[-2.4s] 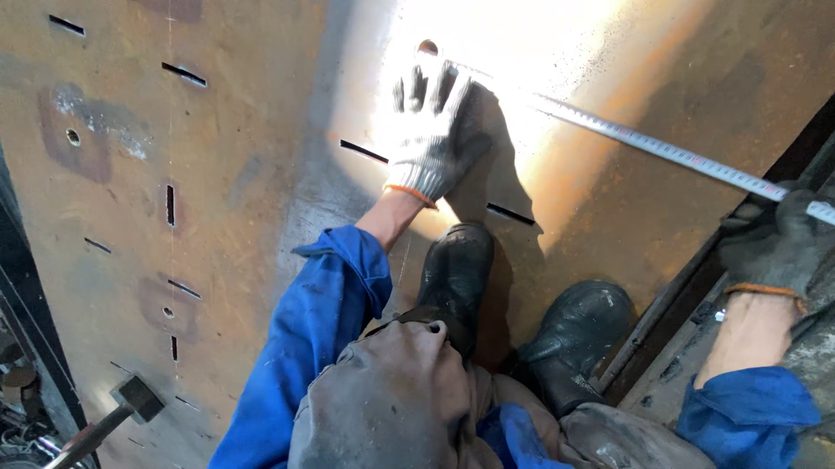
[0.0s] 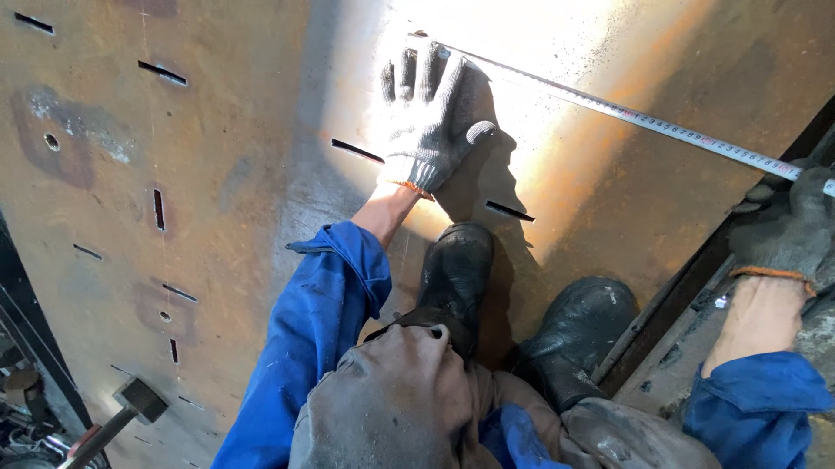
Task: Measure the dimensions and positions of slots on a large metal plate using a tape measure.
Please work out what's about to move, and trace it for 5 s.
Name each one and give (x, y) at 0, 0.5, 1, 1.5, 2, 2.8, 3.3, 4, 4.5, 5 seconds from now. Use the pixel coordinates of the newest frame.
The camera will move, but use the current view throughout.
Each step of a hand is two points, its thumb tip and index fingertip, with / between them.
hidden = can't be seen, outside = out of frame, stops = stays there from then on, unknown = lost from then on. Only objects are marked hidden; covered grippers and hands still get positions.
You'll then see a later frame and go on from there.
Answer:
white tape measure strip: (698, 141) (710, 157) (700, 156) (736, 146) (774, 138) (742, 135) (739, 131) (717, 144) (700, 153) (701, 157)
left hand: (493, 137)/(486, 95) (500, 135)/(473, 75) (492, 142)/(462, 80) (492, 131)/(458, 57) (494, 124)/(463, 45) (479, 125)/(454, 41) (480, 121)/(450, 38) (495, 124)/(462, 52) (496, 132)/(466, 67) (494, 133)/(465, 68)

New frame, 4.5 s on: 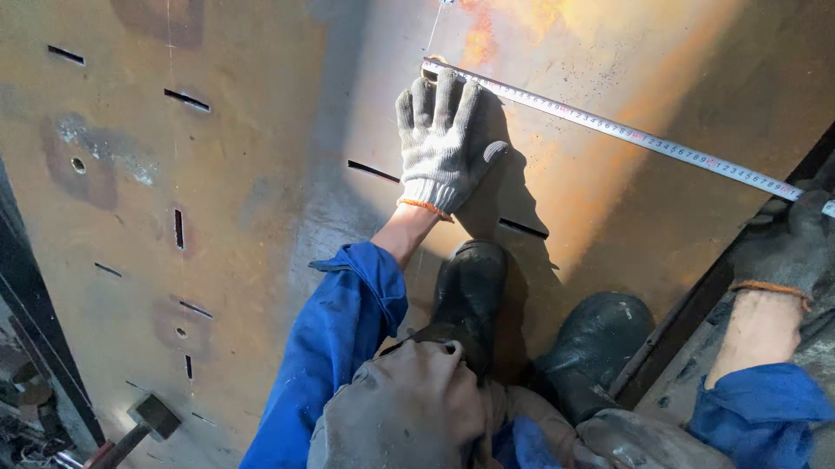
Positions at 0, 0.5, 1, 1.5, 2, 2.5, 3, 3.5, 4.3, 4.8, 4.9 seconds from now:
white tape measure strip: (705, 162) (712, 166) (710, 161) (711, 157) (748, 142) (762, 145) stops
left hand: (501, 145)/(472, 84) (500, 146)/(472, 86) (498, 142)/(470, 82) (498, 137)/(472, 79) (501, 135)/(467, 68) (499, 138)/(465, 68) stops

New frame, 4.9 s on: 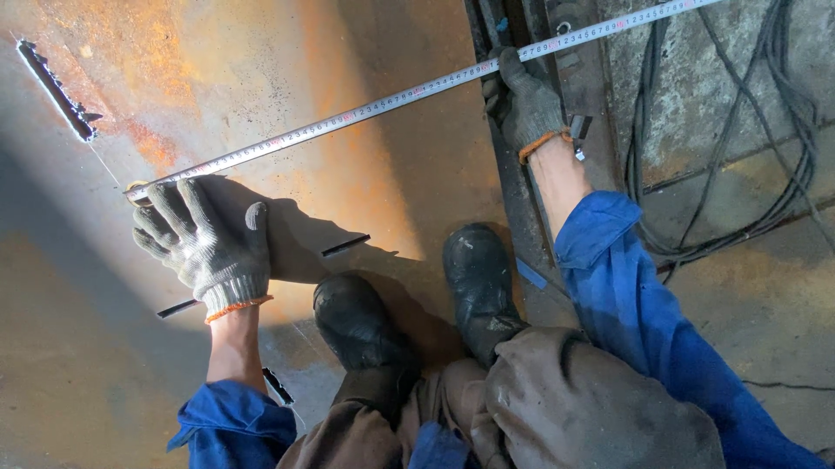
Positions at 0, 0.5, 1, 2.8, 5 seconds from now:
white tape measure strip: (453, 81) (453, 81) (454, 87) outside hidden
left hand: (262, 210)/(179, 179) (263, 211)/(182, 176) (267, 217)/(193, 188) (271, 199)/(268, 189) (20, 357)/(23, 388)
right hand: (508, 53)/(497, 59) (511, 54)/(498, 59) (524, 76)/(520, 85) (510, 211)/(502, 191) unknown

